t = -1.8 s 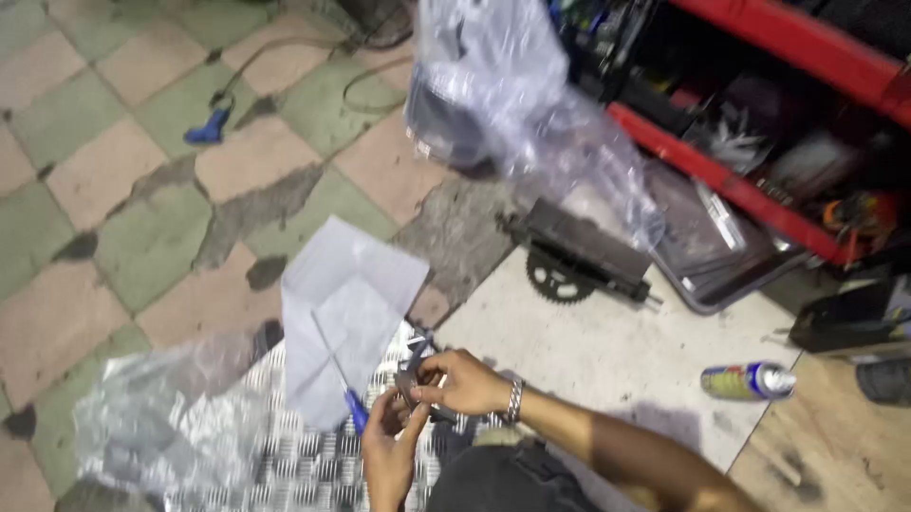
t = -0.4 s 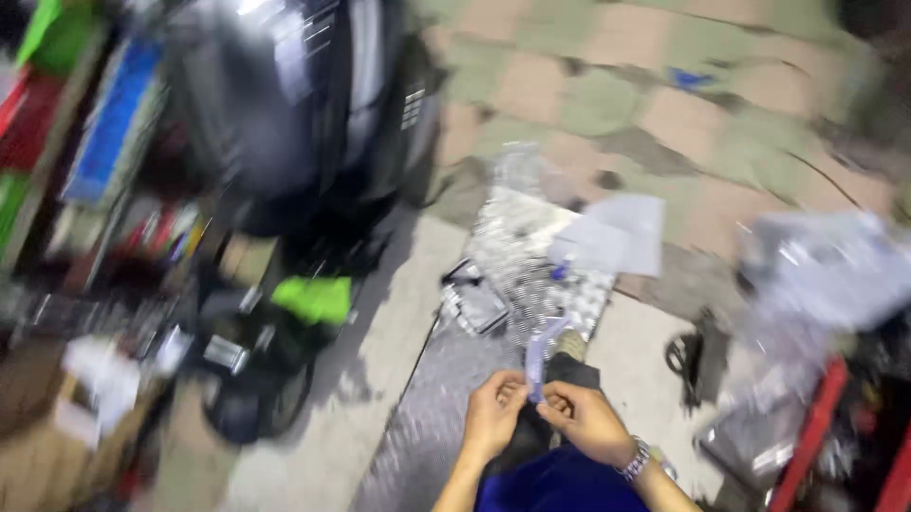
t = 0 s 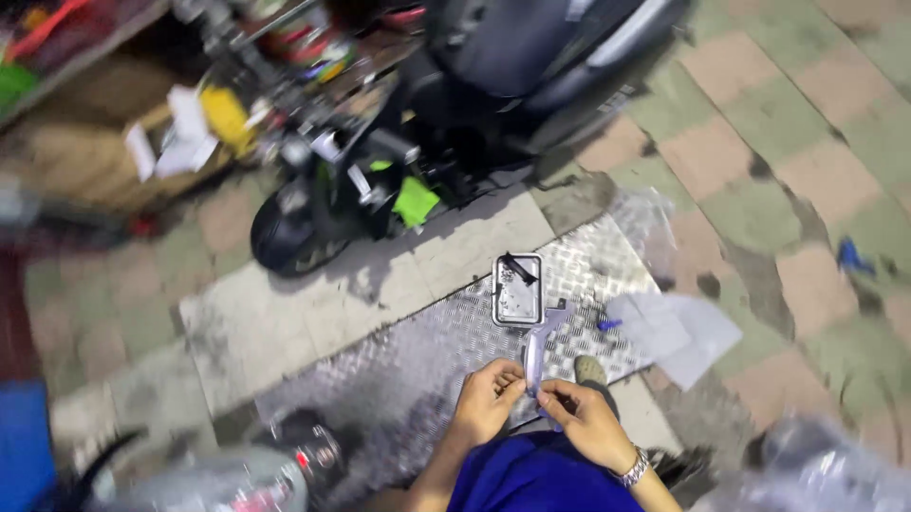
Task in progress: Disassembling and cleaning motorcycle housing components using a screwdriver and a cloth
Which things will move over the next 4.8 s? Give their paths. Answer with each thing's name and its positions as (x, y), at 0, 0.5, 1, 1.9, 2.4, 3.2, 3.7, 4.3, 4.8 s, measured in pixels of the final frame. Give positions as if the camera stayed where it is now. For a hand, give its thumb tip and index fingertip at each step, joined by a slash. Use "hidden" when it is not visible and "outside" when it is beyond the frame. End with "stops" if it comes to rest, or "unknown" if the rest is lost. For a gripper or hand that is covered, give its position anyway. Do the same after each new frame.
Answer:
silver trim piece: (537, 348) (559, 369) (535, 324) (569, 342) (479, 344) (454, 332) (466, 349) (444, 342) (418, 368)
black plastic handlebar housing: hidden (327, 202) (370, 146) (416, 223) (464, 328) (434, 304) (418, 321) (392, 344) (400, 356)
left hand: (523, 384)/(525, 376) (561, 400)/(560, 398) (352, 192)/(343, 186) (394, 242)/(394, 231) (415, 323)/(427, 325) (415, 352)/(424, 310) (427, 350)/(462, 317) (412, 354)/(414, 347) (387, 324)/(408, 330)
right hand: (538, 398)/(532, 401) (568, 380)/(564, 382) (536, 338)/(530, 334) (557, 354)/(562, 351) (473, 343)/(479, 340) (476, 341)/(477, 329) (552, 293)/(539, 244) (463, 340)/(464, 333) (490, 317)/(481, 341)

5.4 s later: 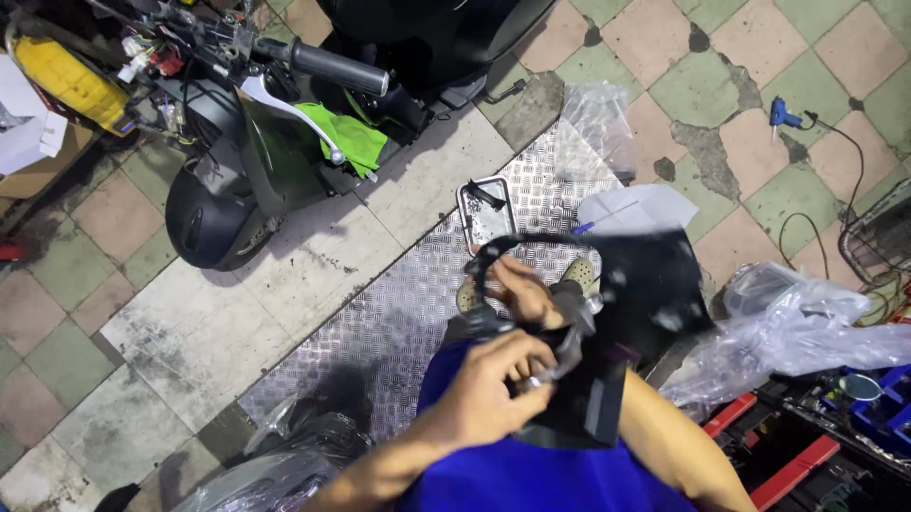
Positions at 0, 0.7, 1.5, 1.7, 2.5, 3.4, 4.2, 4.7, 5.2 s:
silver trim piece: (558, 356) (523, 321) (502, 279) (505, 280) (505, 278) (493, 262) (467, 258) (445, 238) (448, 245)
black plastic handlebar housing: (605, 327) (571, 324) (526, 306) (527, 306) (526, 302) (515, 286) (473, 258) (452, 239) (454, 246)
left hand: (545, 385)/(552, 369) (529, 352)/(511, 356) (492, 296)/(493, 277) (495, 298)/(498, 282) (496, 296)/(493, 287) (480, 278)/(484, 264) (466, 268)/(464, 266) (447, 243)/(446, 242) (452, 249)/(448, 249)
right hand: (495, 264)/(473, 249) (597, 369)/(582, 349) (588, 357)/(561, 331) (586, 351)/(558, 325) (580, 344)/(561, 297) (535, 320)/(531, 307) (496, 257)/(491, 251) (498, 227)/(498, 223) (494, 222)/(494, 218)

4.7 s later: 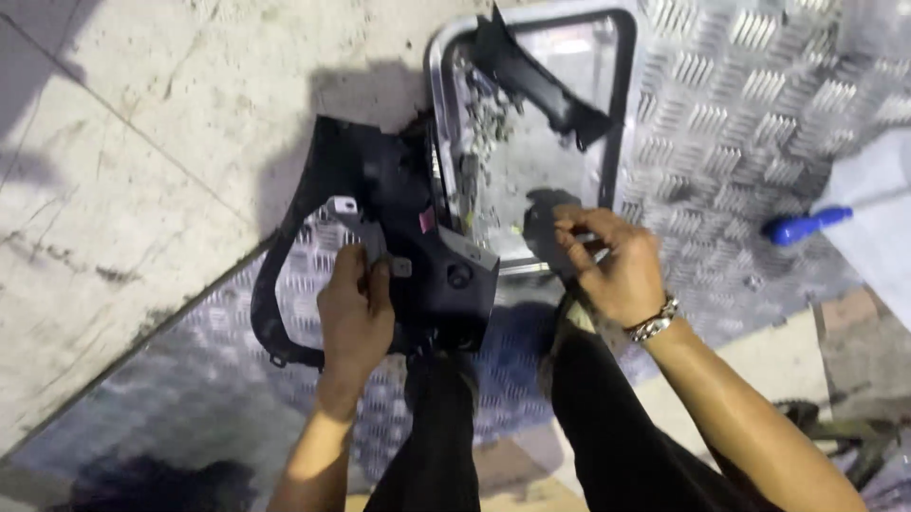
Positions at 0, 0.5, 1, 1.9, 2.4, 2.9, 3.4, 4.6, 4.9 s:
silver trim piece: (373, 245) (383, 266) (383, 265) (361, 252) (382, 252) (369, 279) (374, 280) (408, 251) (494, 221)
black plastic handlebar housing: (396, 249) (402, 271) (405, 273) (383, 266) (407, 270) (389, 292) (392, 299) (425, 282) (515, 252)
blue-handled screwdriver: (848, 213) (848, 213) outside (557, 260) (560, 224) (497, 112) (493, 111) (472, 120) (719, 131)
left hand: (376, 266)/(375, 258) (392, 286)/(383, 273) (392, 282)/(387, 275) (375, 275)/(366, 262) (388, 275)/(379, 252) (366, 301)/(365, 283) (381, 306)/(374, 283) (393, 281)/(398, 263) (467, 257)/(476, 232)
right hand: (557, 239)/(558, 222) (539, 199)/(537, 187) (832, 189)/(891, 193) (561, 319)/(556, 310) (544, 276)/(558, 271) (518, 153)/(516, 150) (513, 165)/(520, 154) (505, 165)/(515, 154) (644, 204)/(663, 192)

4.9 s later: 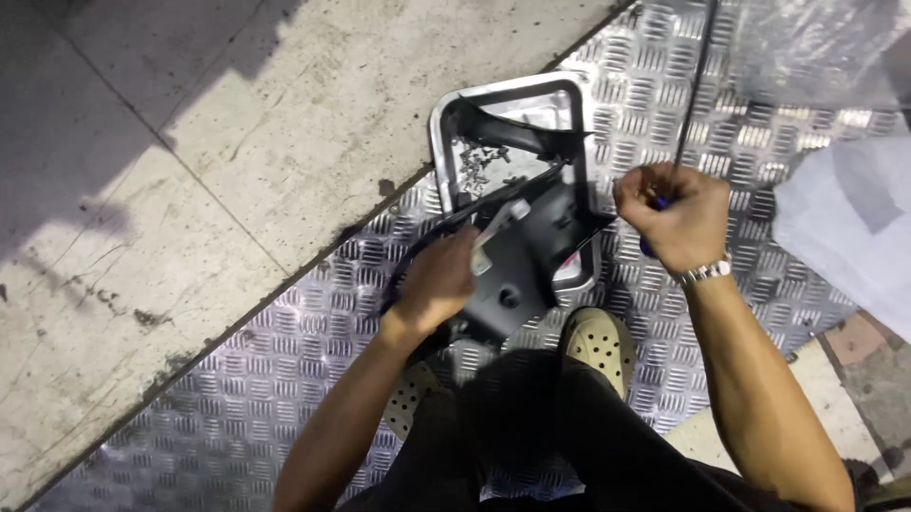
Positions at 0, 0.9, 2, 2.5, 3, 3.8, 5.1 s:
silver trim piece: (490, 235) (500, 217) (500, 217) (500, 217) (500, 217) (500, 217) (506, 229)
black plastic handlebar housing: (510, 259) (530, 231) (530, 231) (530, 231) (530, 231) (530, 231) (532, 247)
blue-handled screwdriver: (680, 149) (571, 280) (560, 326) (562, 324) (569, 325) (588, 335) (652, 332)
small metal screw: hidden hidden (443, 241) (446, 239) (457, 249) (470, 250) (528, 236)
left hand: (468, 267)/(475, 244) (547, 330)/(553, 321) (435, 238)/(443, 238) (436, 230)/(442, 235) (450, 232)/(458, 243) (462, 242)/(474, 251) (446, 273)/(436, 267)
right hand: (611, 195)/(624, 183) (557, 336)/(557, 292) (589, 369)/(564, 331) (599, 366)/(568, 333) (608, 370)/(589, 331) (636, 367)/(602, 365) (689, 379)/(686, 347)

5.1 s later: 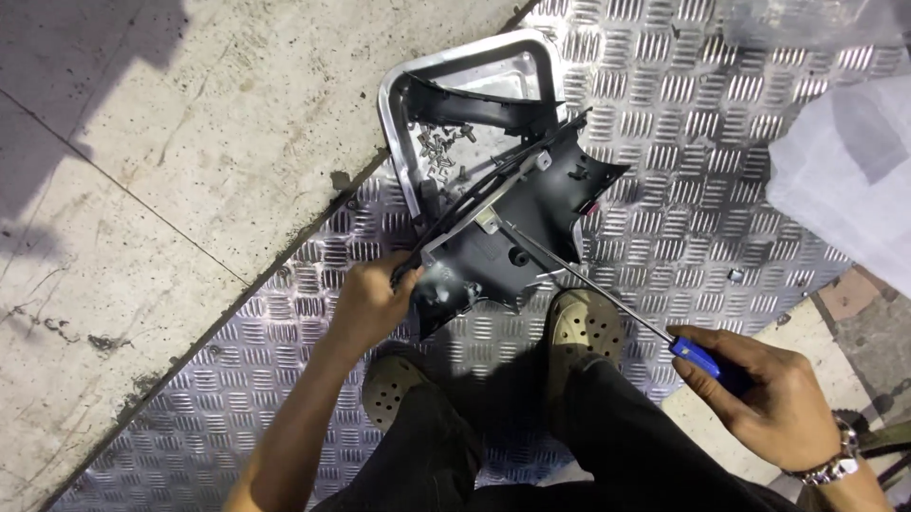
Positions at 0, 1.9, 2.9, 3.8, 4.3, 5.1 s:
silver trim piece: (480, 215) (522, 216) (511, 205) (344, 396) (303, 347) (275, 359)
black plastic handlebar housing: (510, 232) (542, 236) (541, 211) (376, 465) (333, 398) (300, 413)
blue-handled screwdriver: (641, 320) (694, 329) (629, 294) outside outside outside
small metal screw: (503, 223) hidden (520, 220) outside (222, 433) (225, 419)
left hand: (418, 271)/(409, 260) (442, 303)/(447, 272) (482, 256)/(475, 278) outside/(238, 481) (213, 430)/(203, 404) (195, 450)/(166, 480)
right hand: (681, 370)/(677, 335) (733, 338)/(723, 377) (696, 332)/(666, 296) outside outside outside

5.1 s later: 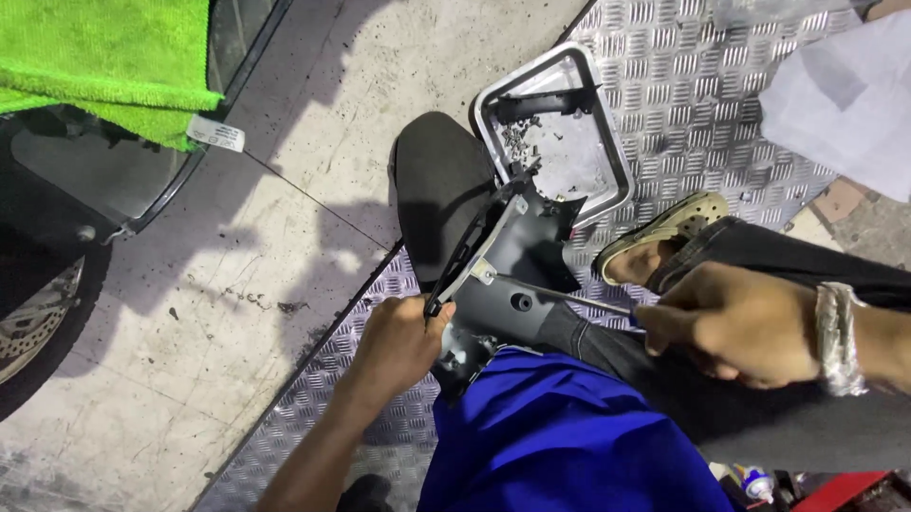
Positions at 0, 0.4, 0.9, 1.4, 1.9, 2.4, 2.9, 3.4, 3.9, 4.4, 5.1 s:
silver trim piece: (478, 260) (475, 259) (472, 262) (475, 257) (475, 260) (483, 255) (607, 201) (648, 221) (645, 214) (723, 210) (681, 279)
black plastic handlebar housing: (505, 280) (501, 276) (499, 278) (502, 273) (503, 277) (510, 271) (639, 209) (681, 230) (684, 226) (752, 220) (707, 288)
blue-handled screwdriver: (605, 306) (600, 300) (600, 305) (592, 299) (589, 294) (634, 292) (763, 164) (745, 189) (739, 203) (806, 168) (722, 204)
small metal screw: (488, 273) (484, 270) (482, 273) (485, 269) (489, 269) (492, 269) (625, 208) (642, 215) (656, 221) (747, 222) (701, 287)
left hand: (451, 308)/(433, 330) (448, 310)/(432, 336) (446, 309)/(428, 337) (450, 310)/(432, 344) (448, 306)/(428, 340) (444, 297)/(416, 319) (578, 256)/(575, 258) (625, 292)/(604, 249) (533, 164)/(527, 165) (572, 130)/(567, 130) (689, 224)/(703, 218)
right hand: (637, 319)/(668, 358) (625, 318)/(650, 349) (649, 318)/(649, 324) (657, 348)/(614, 276) (645, 319)/(625, 267) (713, 312)/(708, 273) (725, 196)/(741, 210) (721, 221)/(735, 224) (728, 225)/(741, 220) (834, 206)/(839, 222) (750, 246)/(767, 253)

